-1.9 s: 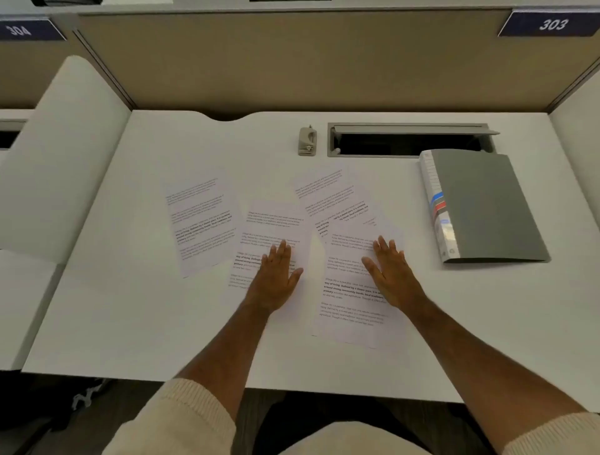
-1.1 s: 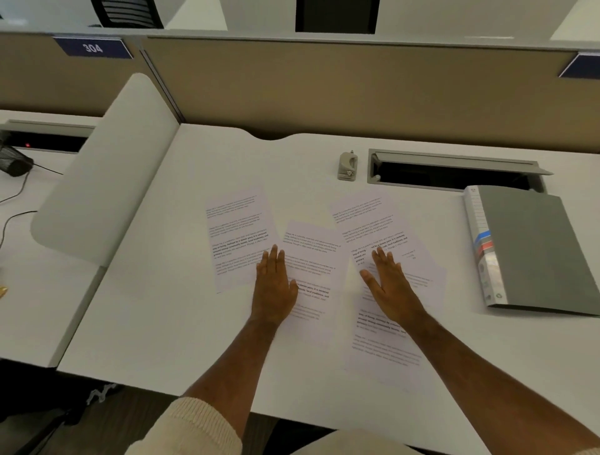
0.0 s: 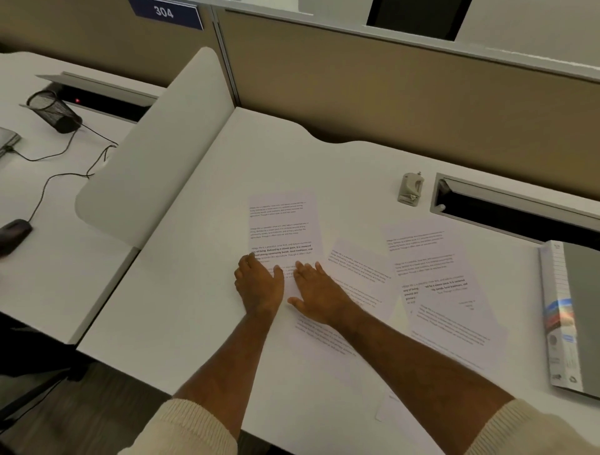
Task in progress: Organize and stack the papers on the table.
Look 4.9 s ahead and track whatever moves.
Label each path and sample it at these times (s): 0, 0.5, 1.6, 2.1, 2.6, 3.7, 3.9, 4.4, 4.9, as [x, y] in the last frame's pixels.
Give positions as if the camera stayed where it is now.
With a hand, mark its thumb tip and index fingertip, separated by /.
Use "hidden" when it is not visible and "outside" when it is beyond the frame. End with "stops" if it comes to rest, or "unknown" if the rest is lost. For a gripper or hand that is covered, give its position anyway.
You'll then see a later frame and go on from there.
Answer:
printed paper sheet: [284, 244] [285, 241] [345, 248] [393, 304] [414, 326] [430, 340] [429, 338] [423, 328] [426, 348]
printed paper sheet: [345, 305] [345, 305] [345, 305] [345, 305] [345, 305] [349, 316] [344, 313] [355, 308] [370, 323]
left hand: [276, 265]/[254, 258] [269, 232]/[269, 246] [349, 238]/[351, 231] [362, 294]/[356, 293] [336, 309]/[305, 289] [329, 313]/[317, 301] [326, 306]/[315, 291] [341, 306]/[332, 285] [348, 310]/[341, 296]
right hand: [288, 294]/[296, 263] [291, 294]/[294, 264] [388, 273]/[371, 275] [422, 321]/[423, 306] [448, 342]/[450, 328] [466, 357]/[470, 343] [464, 354]/[467, 340] [447, 340]/[451, 324] [425, 312]/[416, 297]

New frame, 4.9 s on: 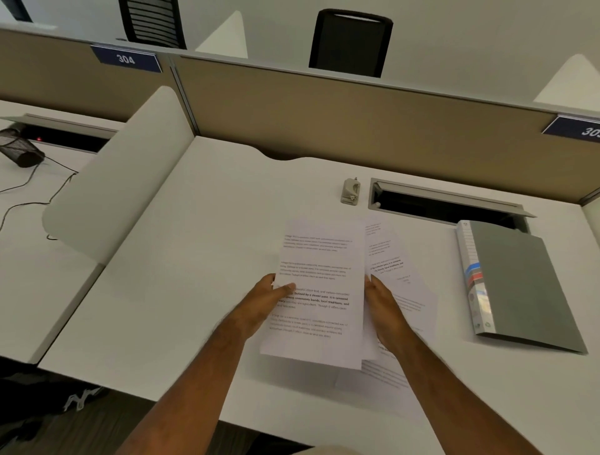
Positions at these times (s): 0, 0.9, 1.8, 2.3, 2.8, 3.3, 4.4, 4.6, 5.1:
printed paper sheet: [317, 293] [314, 227] [317, 232] [329, 247] [352, 288] [327, 310] [312, 317] [301, 326] hidden
printed paper sheet: [394, 361] [394, 361] [394, 361] [394, 361] [394, 361] [394, 361] [352, 297] [333, 298] [314, 315]
left hand: [297, 284]/[293, 277] [284, 243]/[282, 228] [290, 257]/[292, 241] [302, 266]/[298, 255] [312, 293]/[305, 278] [285, 313]/[278, 299] [284, 313]/[281, 301] [285, 311]/[285, 302] [291, 309]/[289, 302]
right hand: [359, 277]/[353, 268] [335, 254]/[344, 235] [339, 266]/[344, 249] [347, 270]/[353, 256] [365, 308]/[371, 299] [338, 376]/[365, 328] [327, 324]/[332, 292] [305, 326]/[311, 294] [278, 351]/[288, 313]

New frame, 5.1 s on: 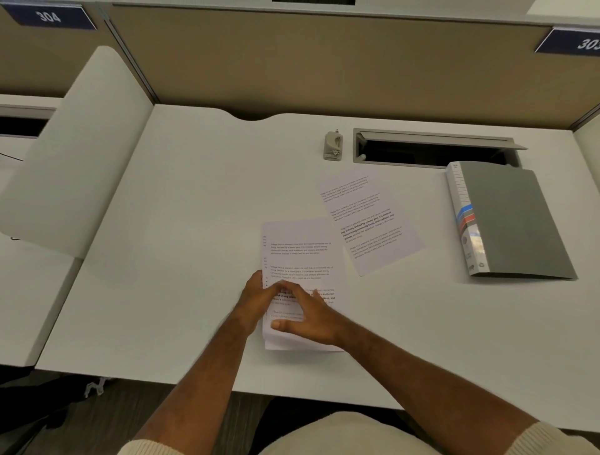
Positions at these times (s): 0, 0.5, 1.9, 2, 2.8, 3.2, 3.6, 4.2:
printed paper sheet: [304, 281] [306, 279] [317, 222] [317, 222] [305, 221] [304, 237] [290, 246] [289, 242]
printed paper sheet: [368, 219] [368, 219] [368, 219] [368, 219] [368, 219] [368, 219] [368, 219] [368, 196]
left hand: [284, 277]/[281, 270] [280, 277]/[276, 264] [291, 229]/[287, 212] [294, 229]/[289, 210] [288, 241]/[285, 230] [286, 248]/[281, 238] [274, 253]/[267, 241] [274, 252]/[267, 240]
right hand: [274, 320]/[281, 281] [335, 272]/[351, 256] [340, 231]/[355, 205] [337, 232]/[354, 205] [340, 233]/[343, 223] [341, 250]/[340, 235] [360, 259]/[359, 237] [368, 252]/[374, 230]

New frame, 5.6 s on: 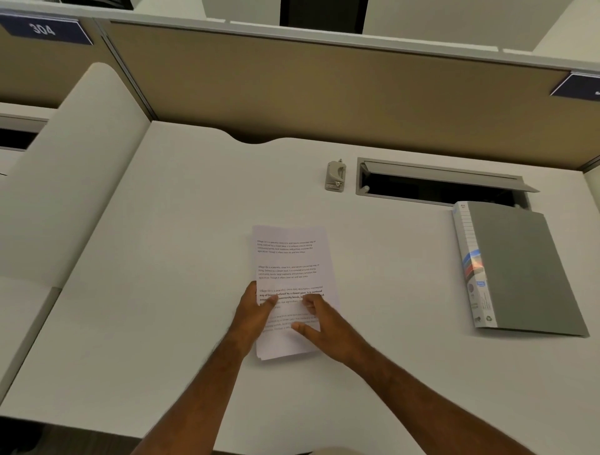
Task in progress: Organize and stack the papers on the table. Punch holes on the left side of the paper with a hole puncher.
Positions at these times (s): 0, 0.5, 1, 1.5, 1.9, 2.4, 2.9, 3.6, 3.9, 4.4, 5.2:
printed paper sheet: [292, 289] [323, 295] [339, 216] [342, 239] [346, 246] [346, 258] [358, 235] [378, 220] [388, 213] [390, 206] [389, 220]
small grey hole puncher: [336, 175] [336, 175] [336, 175] [336, 175] [336, 175] [336, 175] [336, 175] [336, 175] [336, 175] [335, 175] [321, 184]
left hand: [277, 294]/[271, 280] [294, 298]/[290, 279] [305, 236]/[294, 211] [311, 245]/[304, 227] [317, 245]/[310, 227] [318, 255]/[312, 238] [324, 244]/[318, 231] [337, 225]/[329, 219] [326, 199]/[324, 208] [334, 170]/[326, 166] [317, 182]/[317, 178]
right hand: [297, 323]/[308, 298] [348, 276]/[353, 268] [372, 223]/[383, 204] [359, 242]/[367, 226] [358, 250]/[364, 235] [352, 261]/[357, 247] [359, 256]/[366, 243] [373, 250]/[380, 241] [381, 249]/[387, 242] [383, 250]/[387, 244] [382, 257]/[389, 250]

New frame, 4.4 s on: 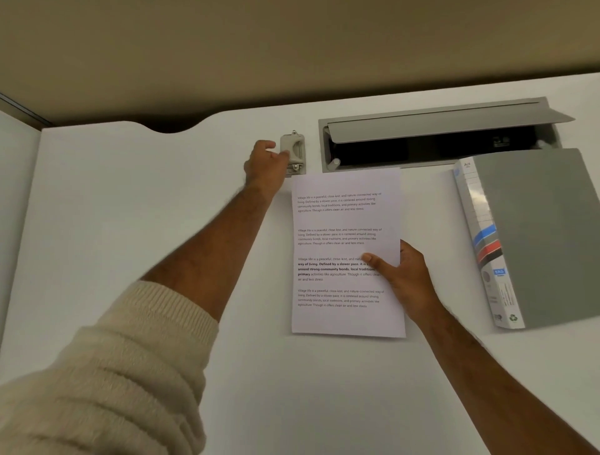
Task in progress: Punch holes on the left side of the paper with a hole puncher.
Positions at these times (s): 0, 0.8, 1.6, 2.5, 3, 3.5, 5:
printed paper sheet: [347, 251] [348, 264] [351, 323] [336, 354] [332, 354] [331, 350] [332, 345]
small grey hole puncher: [292, 154] [274, 175] [270, 302] [280, 343] stops
left hand: [286, 151]/[276, 146] [264, 178]/[263, 171] [259, 312]/[259, 304] [271, 354]/[269, 343] [269, 346]/[255, 333] [272, 304]/[269, 306] [259, 317]/[271, 303]
right hand: [365, 255]/[372, 241] [366, 266]/[374, 250] [370, 326]/[378, 304] [355, 358]/[362, 332] [351, 357]/[358, 333] [350, 355]/[359, 331] [350, 349]/[359, 329]

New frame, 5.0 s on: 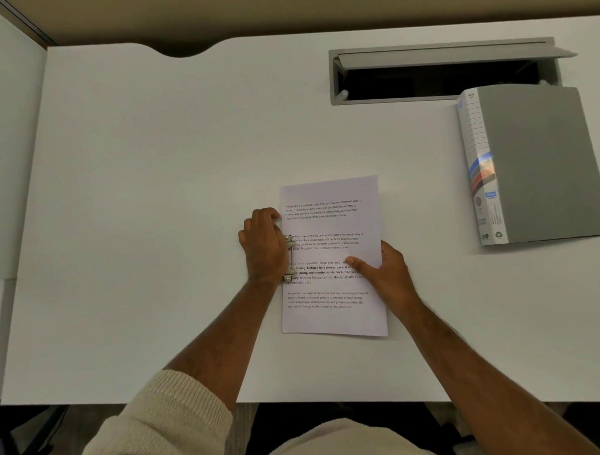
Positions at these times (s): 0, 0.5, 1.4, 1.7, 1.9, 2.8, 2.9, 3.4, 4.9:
printed paper sheet: [333, 255] [332, 256] [333, 261] [341, 262] [346, 261] [357, 238] [357, 232] [350, 201] [349, 196]
small grey hole puncher: [284, 258] [284, 258] [287, 260] [285, 260] [285, 263] [283, 205] [283, 184] [289, 99] [302, 69]
left hand: [267, 230]/[277, 220] [267, 228]/[275, 220] [276, 220]/[273, 228] [273, 236]/[268, 245] [277, 244]/[275, 257] [274, 190]/[278, 205] [275, 171]/[280, 187] [281, 83]/[285, 99] [274, 114]/[279, 137]
right hand: [350, 257]/[358, 243] [350, 258]/[357, 243] [351, 260]/[358, 242] [358, 260]/[365, 242] [364, 259]/[371, 241] [375, 233]/[382, 218] [374, 228]/[382, 212] [366, 196]/[372, 182] [368, 193]/[375, 181]

